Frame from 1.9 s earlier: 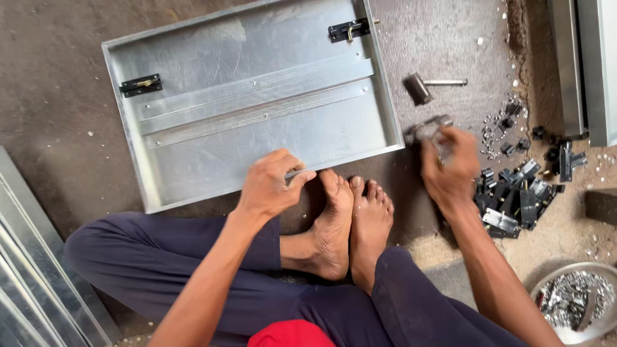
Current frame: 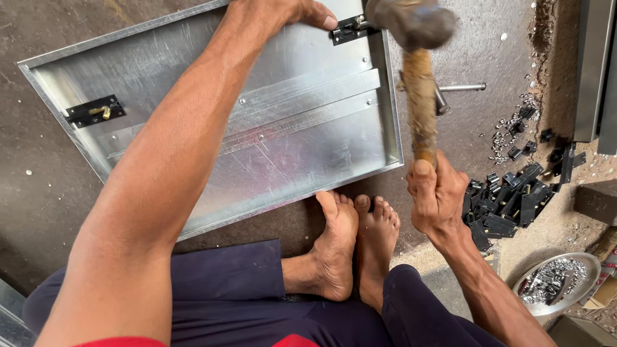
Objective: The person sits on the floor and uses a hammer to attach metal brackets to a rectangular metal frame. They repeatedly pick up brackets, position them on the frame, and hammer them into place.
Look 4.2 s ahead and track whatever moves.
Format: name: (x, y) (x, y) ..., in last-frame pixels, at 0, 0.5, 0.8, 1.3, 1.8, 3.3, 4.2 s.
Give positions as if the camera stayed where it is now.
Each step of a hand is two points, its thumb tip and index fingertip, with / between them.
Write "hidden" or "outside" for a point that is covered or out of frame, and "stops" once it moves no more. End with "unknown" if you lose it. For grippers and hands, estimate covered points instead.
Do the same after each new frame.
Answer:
galvanized metal tray: (611, 82) (611, 82) (611, 82) (611, 82) (611, 82) (611, 82) (188, 119)
wooden-handled hammer: (419, 92) (473, 97) (518, 79) (588, 115) (455, 51) (428, 86) (428, 86)
right hand: (418, 164)/(412, 176) (438, 161)/(418, 168) (452, 149)/(427, 159) (507, 137)/(466, 143) (462, 99)/(472, 121) outside (277, 199)/(254, 193)

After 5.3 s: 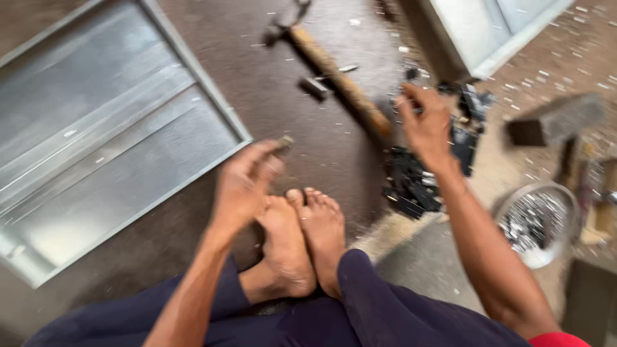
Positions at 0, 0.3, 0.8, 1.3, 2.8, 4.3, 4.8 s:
wooden-handled hammer: (333, 77) (333, 77) (333, 77) (333, 77) (333, 87) (370, 177) (369, 181)
thin steel rod punch: (339, 71) (339, 71) (339, 71) (339, 71) (339, 71) (339, 71) (231, 79)
black latch bracket with brass bolt: (278, 147) (194, 129) (206, 133) (210, 136) (223, 119) stops
left hand: (278, 160)/(278, 141) (200, 147)/(194, 124) (213, 144)/(206, 124) (220, 143)/(212, 131) (232, 127)/(226, 121) (305, 97)/(300, 81) (236, 89)/(235, 77)
right hand: (398, 102)/(405, 90) (399, 95)/(402, 91) (330, 100)/(329, 96) (242, 112)/(232, 98) (334, 144)/(343, 153) (370, 213)/(375, 222) (376, 216)/(385, 231)

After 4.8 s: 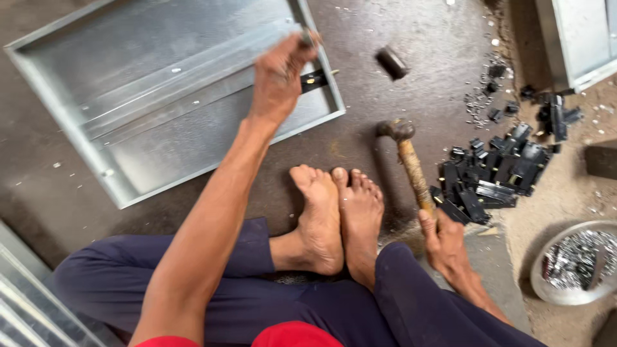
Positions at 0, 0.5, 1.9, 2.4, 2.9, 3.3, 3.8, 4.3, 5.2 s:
galvanized metal tray: (181, 89) (181, 89) (181, 89) (181, 89) (181, 89) (181, 89) (181, 89) (181, 89) (164, 108)
wooden-handled hammer: (415, 175) (601, 113) (461, 78) (402, 115) (517, 119) (590, 193) (441, 164) (441, 170) (441, 170)
thick dark cylindrical punch: (391, 63) (391, 63) hidden (315, 51) (322, 62) (327, 58) (372, 134) stops
thin steel rod punch: (307, 40) (322, 64) (448, 90) stops
black latch bracket with brass bolt: (310, 82) (322, 80) (321, 79) (327, 75) (327, 75) (333, 71) (323, 79) (336, 86) (310, 82)
left hand: (318, 52)/(319, 39) (319, 74)/(324, 58) unknown
right hand: (423, 213)/(427, 229) (477, 178)/(458, 180) (448, 152)/(446, 172) (417, 162)/(415, 174) (422, 158)/(412, 169) (467, 167)/(447, 158) (450, 193)/(457, 203) (500, 88)/(501, 88) (333, 94)/(340, 59)

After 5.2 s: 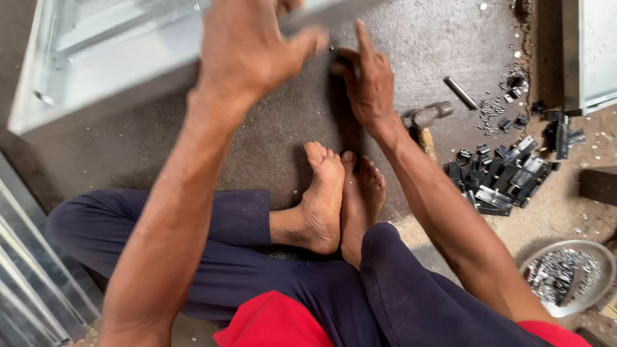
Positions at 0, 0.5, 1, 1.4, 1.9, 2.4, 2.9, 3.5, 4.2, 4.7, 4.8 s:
galvanized metal tray: (164, 34) (202, 49) (202, 54) (203, 56) (203, 44) (199, 29) (199, 29) (199, 29) outside (194, 29) (173, 29)
wooden-handled hammer: (426, 143) (424, 153) (362, 97) (377, 91) (368, 95) (428, 70) (533, 51) (433, 118) (424, 125) (418, 130) (418, 130)
black latch bracket with brass bolt: (329, 38) (307, 22) stops
left hand: (315, 42)/(285, 21) (310, 98)/(298, 90) (308, 97)/(301, 92) (311, 99)/(303, 91) (316, 88)/(304, 79) (330, 26)/(309, 17) (332, 29)/(310, 9) (355, 22)/outside unknown
right hand: (346, 68)/(360, 29) (424, 182)/(444, 182) (384, 146)/(386, 157) (387, 144)/(389, 161) (384, 144)/(391, 161) (426, 145)/(418, 162) (451, 131)/(440, 134) (436, 159)/(443, 169) (336, 22)/outside (306, 102)/(304, 83) (372, 109)/(384, 89)

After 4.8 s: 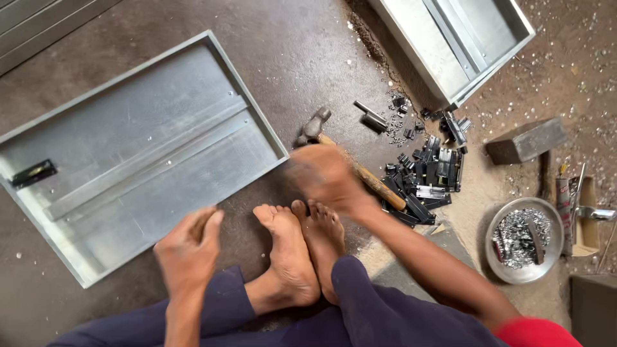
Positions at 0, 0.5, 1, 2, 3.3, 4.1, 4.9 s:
wooden-handled hammer: (359, 169) (359, 169) (359, 169) (359, 169) (333, 160) (271, 111) (363, 190)
thin steel rod punch: (369, 112) (369, 112) (369, 112) (369, 112) (369, 112) (369, 112) (273, 88)
black latch bracket with brass bolt: hidden (441, 146) (218, 131) (202, 108) (211, 103) (212, 102) (214, 98)
left hand: (216, 212)/(212, 205) (248, 213)/(239, 212) (234, 133)/(229, 122) (204, 112)/(202, 106) (209, 109)/(200, 105) (207, 105)/(200, 106) (270, 75)/(267, 62)
right hand: (302, 174)/(304, 158) (426, 147)/(443, 144) (383, 84)/(384, 77) (229, 87)/(221, 78) (328, 177)/(337, 174) (276, 132)/(292, 150) (364, 205)/(370, 223)

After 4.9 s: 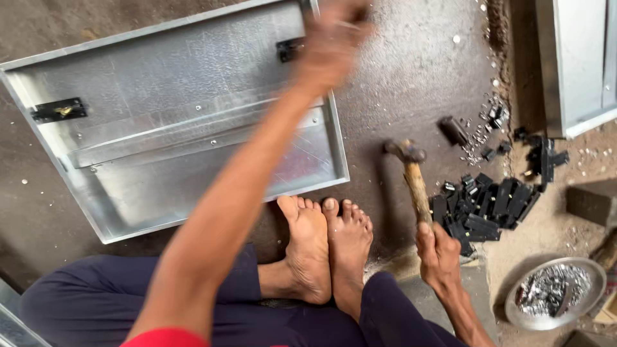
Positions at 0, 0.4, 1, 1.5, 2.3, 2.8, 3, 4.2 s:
wooden-handled hammer: (417, 195) (395, 151) (419, 59) (491, 133) (394, 126) (562, 105) (408, 55) (418, 223)
thick dark cylindrical punch: (453, 131) (453, 131) (453, 131) (453, 131) (294, 10) (313, 18) (309, 8) (367, 143)
thin steel rod punch: (363, 56) (302, 14) (307, 22) (364, 66) (438, 123) stops
black latch bracket with brass bolt: (293, 49) (297, 45) (304, 42) (265, 29) (293, 37) (301, 40) (305, 40) (280, 49)
left hand: (376, 39)/(379, 17) (301, 26)/(304, 12) (300, 24)/(307, 9) (378, 86)/(390, 75) (297, 23)/outside (297, 28)/(303, 6) (296, 29)/(302, 2) (282, 62)/(280, 42)
right hand: (425, 225)/(422, 243) (406, 189)/(403, 215) (403, 136)/(399, 157) (472, 186)/(456, 206) (400, 173)/(392, 197) (428, 126)/(402, 145) (409, 124)/(399, 146) (477, 157)/(479, 157)

